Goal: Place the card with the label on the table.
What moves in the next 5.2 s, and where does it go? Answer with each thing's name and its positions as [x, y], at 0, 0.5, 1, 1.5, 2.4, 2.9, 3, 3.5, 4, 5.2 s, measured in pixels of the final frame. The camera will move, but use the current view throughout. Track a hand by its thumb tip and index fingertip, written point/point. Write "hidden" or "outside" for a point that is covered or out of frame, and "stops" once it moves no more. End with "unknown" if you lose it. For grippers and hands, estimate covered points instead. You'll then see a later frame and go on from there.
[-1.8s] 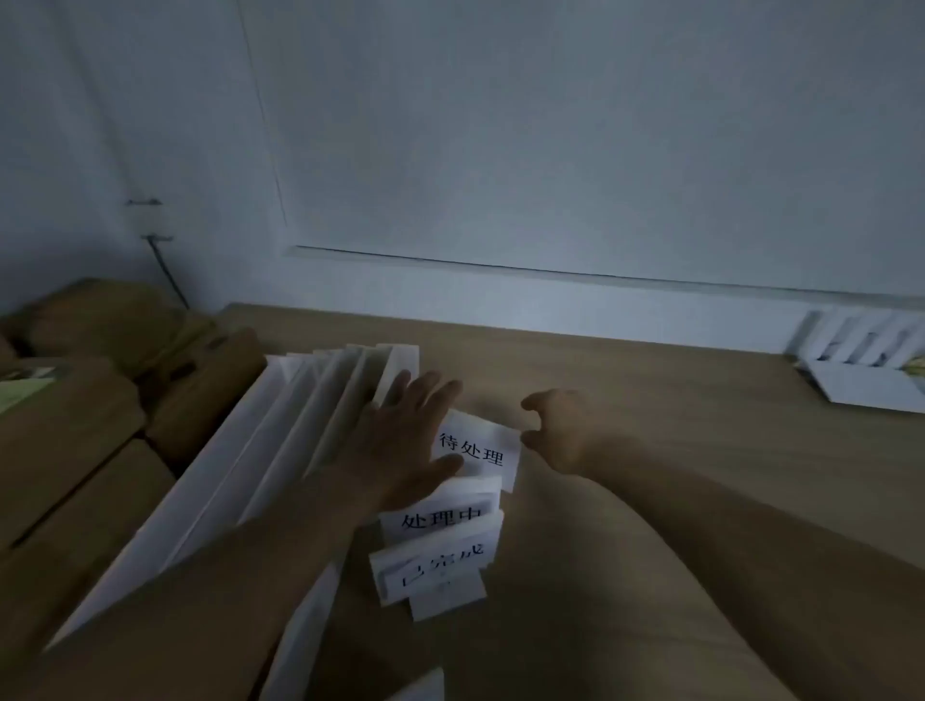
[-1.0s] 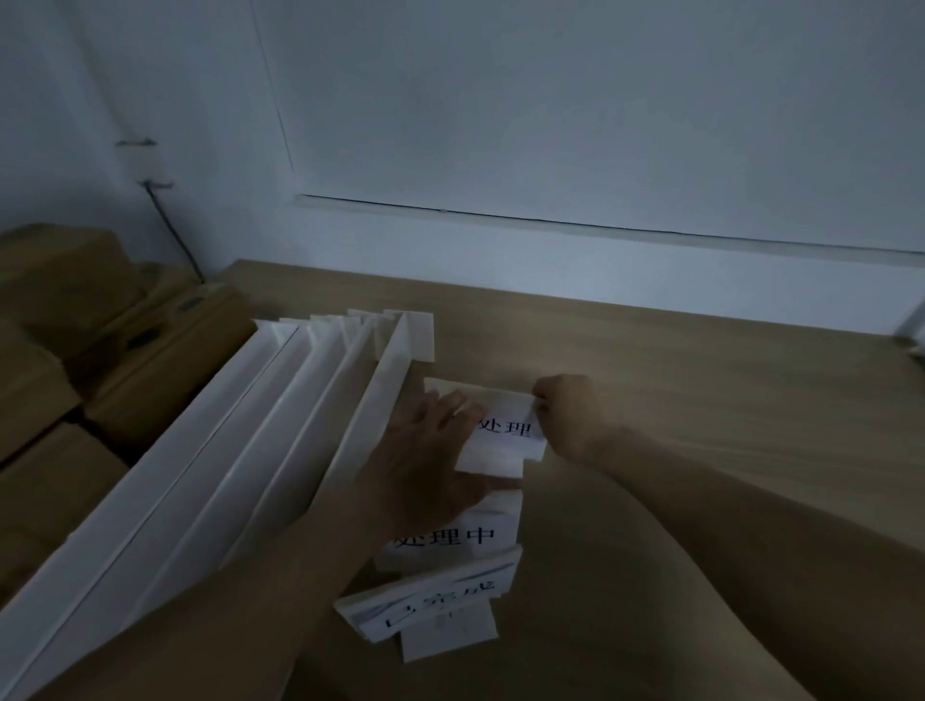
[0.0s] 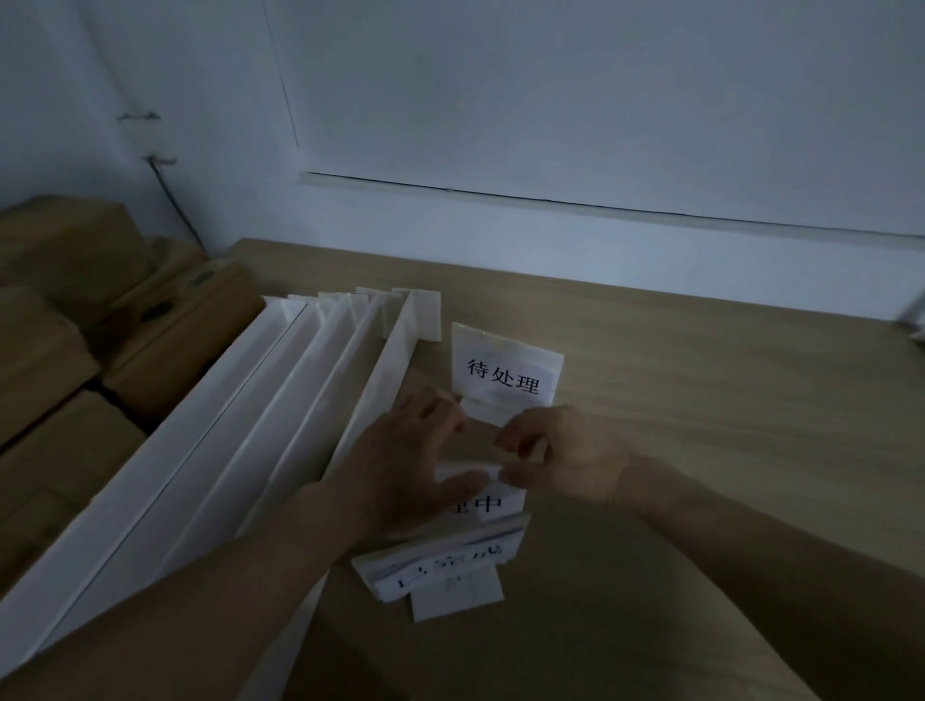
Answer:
white label card 处理中: [477, 499] [497, 496] [679, 454] [840, 446] outside [922, 455] stops
white label card 已完成: [447, 564] [447, 564] [519, 560] [579, 557] [810, 576] [817, 577] [818, 579] [833, 590] [846, 589] outside
left hand: [489, 472]/[463, 434] [515, 544]/[484, 481] [544, 601]/[545, 503] [612, 516]/[624, 506] [846, 543]/[864, 533] [851, 543]/[867, 528] [854, 545]/[870, 530] [868, 551]/[879, 538] [873, 549]/[887, 540] outside
right hand: [501, 471]/[497, 445] [557, 467]/[544, 468] [769, 447]/[752, 453] outside outside outside outside outside outside outside

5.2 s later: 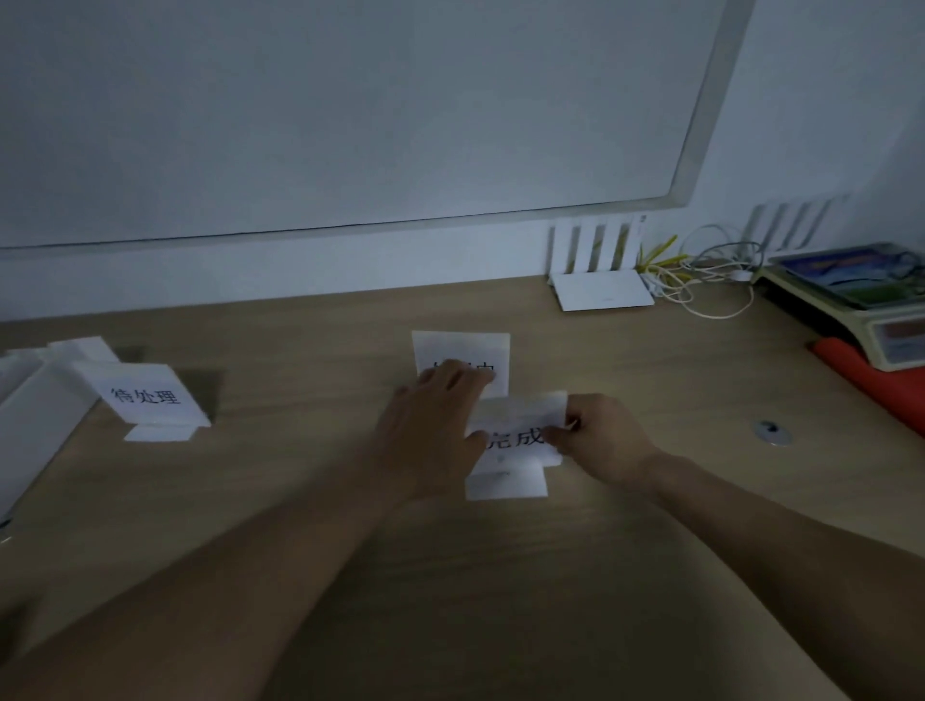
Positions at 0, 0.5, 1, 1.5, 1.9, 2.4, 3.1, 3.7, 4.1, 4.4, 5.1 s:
white label card 已完成: [509, 439] [644, 349] [649, 358] [646, 362] [644, 360] stops
left hand: [488, 427]/[488, 367] [563, 438]/[552, 384] [582, 449]/[570, 401] [588, 456]/[578, 406] [582, 457]/[573, 406] [574, 468]/[562, 410] [224, 661]/[219, 527] outside outside outside outside
right hand: [547, 429]/[538, 423] [689, 340]/[683, 340] [690, 344]/[690, 352] [682, 353]/[687, 354] [678, 350]/[685, 350] [707, 340]/[723, 316] [509, 451]/[508, 432] [34, 660]/[62, 573] outside outside [65, 598]/[58, 592]

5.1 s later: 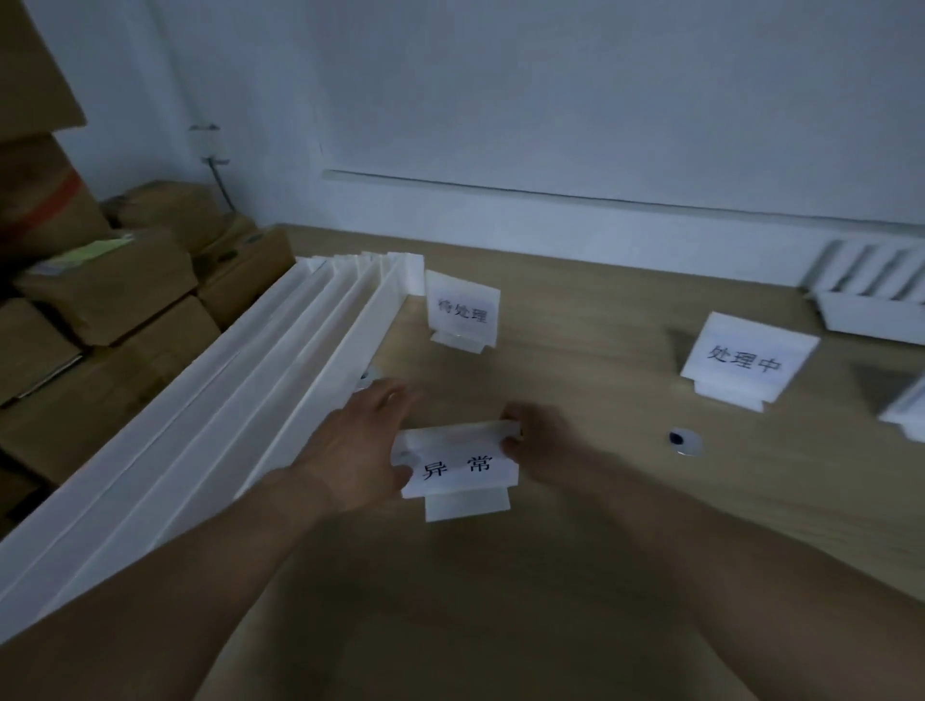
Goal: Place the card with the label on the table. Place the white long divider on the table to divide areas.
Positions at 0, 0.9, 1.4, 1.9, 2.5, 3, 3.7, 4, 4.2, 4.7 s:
white label card 异常: [458, 467] outside outside outside outside outside outside stops
left hand: [413, 464]/[419, 387] outside outside outside outside outside [871, 442]/[851, 367] [774, 432]/[764, 340] [742, 439]/[718, 335] [448, 439]/[406, 330]
right hand: [513, 437]/[501, 432] outside outside outside outside outside outside outside [919, 390]/[924, 317] [618, 373]/[630, 307]

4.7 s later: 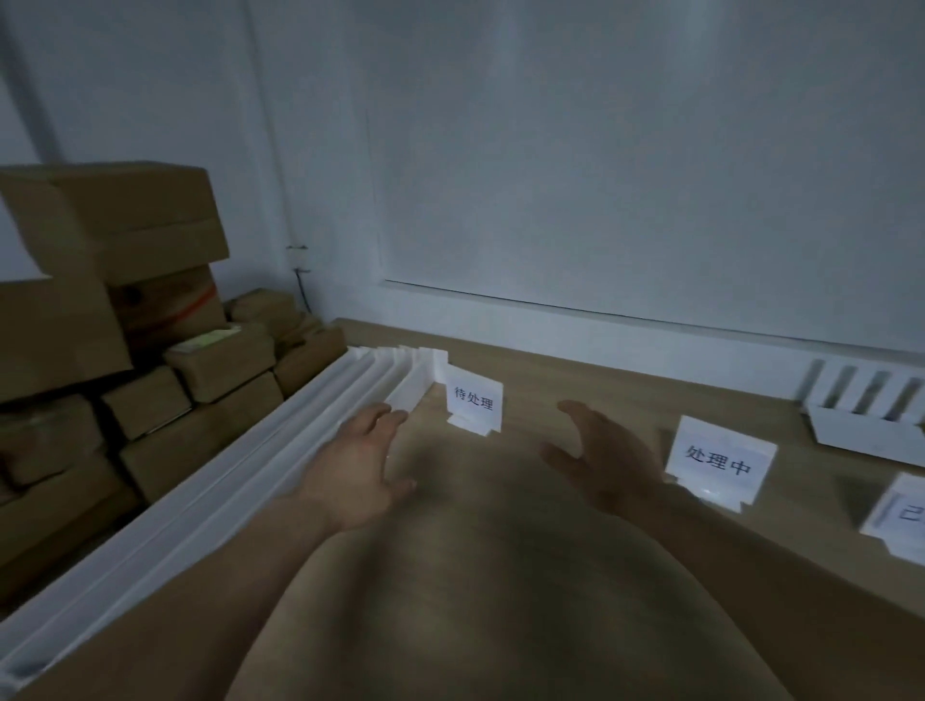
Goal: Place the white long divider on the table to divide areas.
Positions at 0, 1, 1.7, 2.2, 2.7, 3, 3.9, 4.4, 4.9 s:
long white divider: [296, 484] [367, 511] [376, 506] [384, 494] [396, 475] [412, 460] [569, 471] [785, 532] outside
long white divider: [270, 477] [319, 501] [329, 503] [331, 495] [334, 488] [335, 470] [433, 447] [577, 472] [695, 508]
left hand: [420, 475]/[404, 403] [251, 506]/[251, 504] [227, 531]/[231, 523] unknown
right hand: [541, 443]/[561, 401] [270, 502]/[285, 517] [278, 512]/[274, 521] [288, 489]/[298, 500] [305, 470]/[320, 482] [318, 456]/[327, 477] [522, 480]/[531, 501] [815, 567]/[848, 622] outside

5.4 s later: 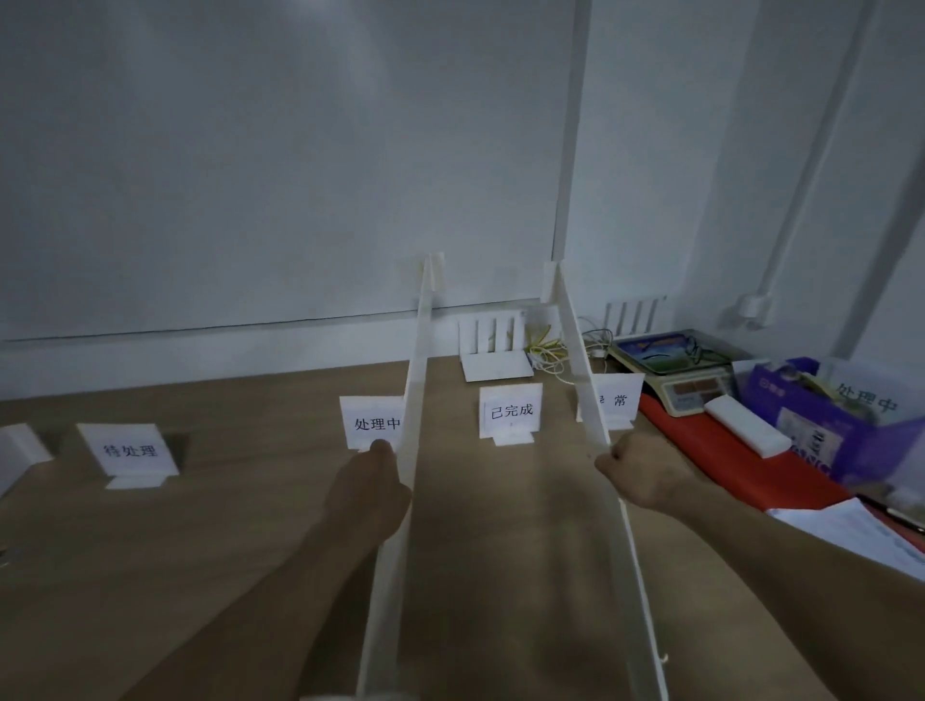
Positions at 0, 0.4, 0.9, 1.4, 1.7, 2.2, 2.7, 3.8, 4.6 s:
long white divider: [603, 452] [689, 451] [748, 463] [760, 476] [757, 489] [747, 493] [736, 511] [727, 518] [739, 523]
long white divider: [406, 460] [473, 454] [561, 457] [619, 484] [627, 500] [628, 510] [610, 529] [591, 545] [597, 553]
left hand: [394, 479]/[386, 468] [481, 464]/[475, 454] [582, 465]/[577, 454] [659, 501]/[654, 493] [672, 526]/[663, 517] [674, 545]/[667, 535] [662, 574]/[644, 563] [645, 597]/[624, 586] [654, 610]/[635, 597]
right hand: [602, 460]/[621, 486] [699, 454]/[720, 476] [772, 467]/[789, 488] [807, 486]/[825, 500] [804, 506]/[832, 517] [799, 517]/[825, 530] [789, 539]/[810, 553] [777, 543]/[791, 555] [794, 554]/[813, 570]

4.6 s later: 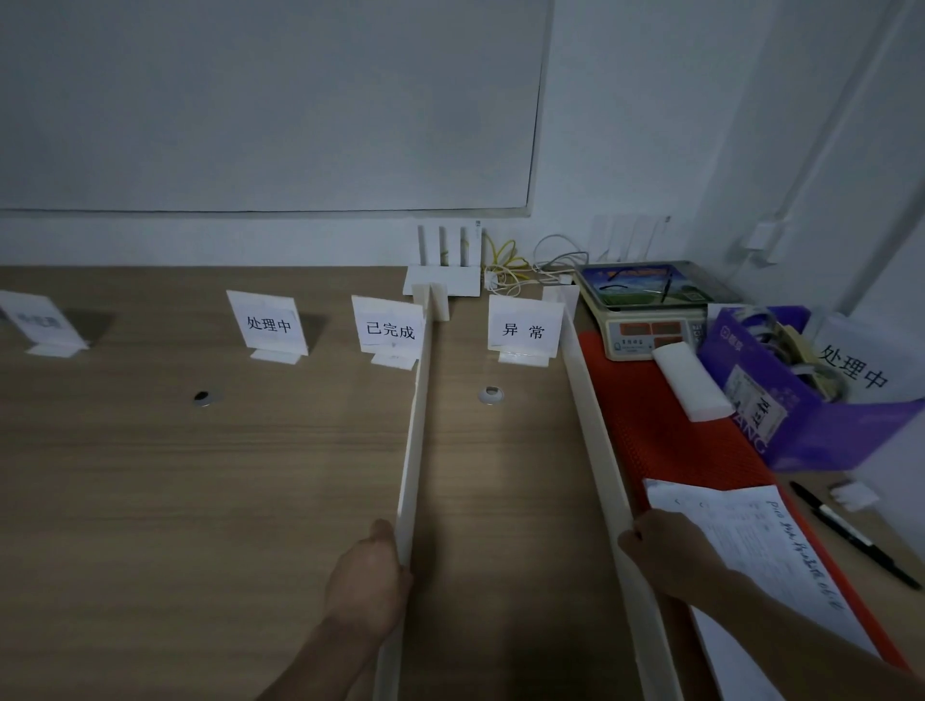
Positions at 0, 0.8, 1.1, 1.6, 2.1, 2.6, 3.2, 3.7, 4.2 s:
left hand: [402, 559]/[389, 542] [405, 570]/[388, 553] [412, 573]/[390, 548] [419, 575]/[391, 547] [386, 546]/[343, 518] [168, 533]/[126, 493] outside outside outside
right hand: [626, 534]/[637, 556] [639, 545]/[650, 563] [633, 538]/[653, 563] [631, 533]/[655, 556] [616, 480]/[652, 513] [458, 427]/[491, 416] [75, 416]/[167, 382] outside outside

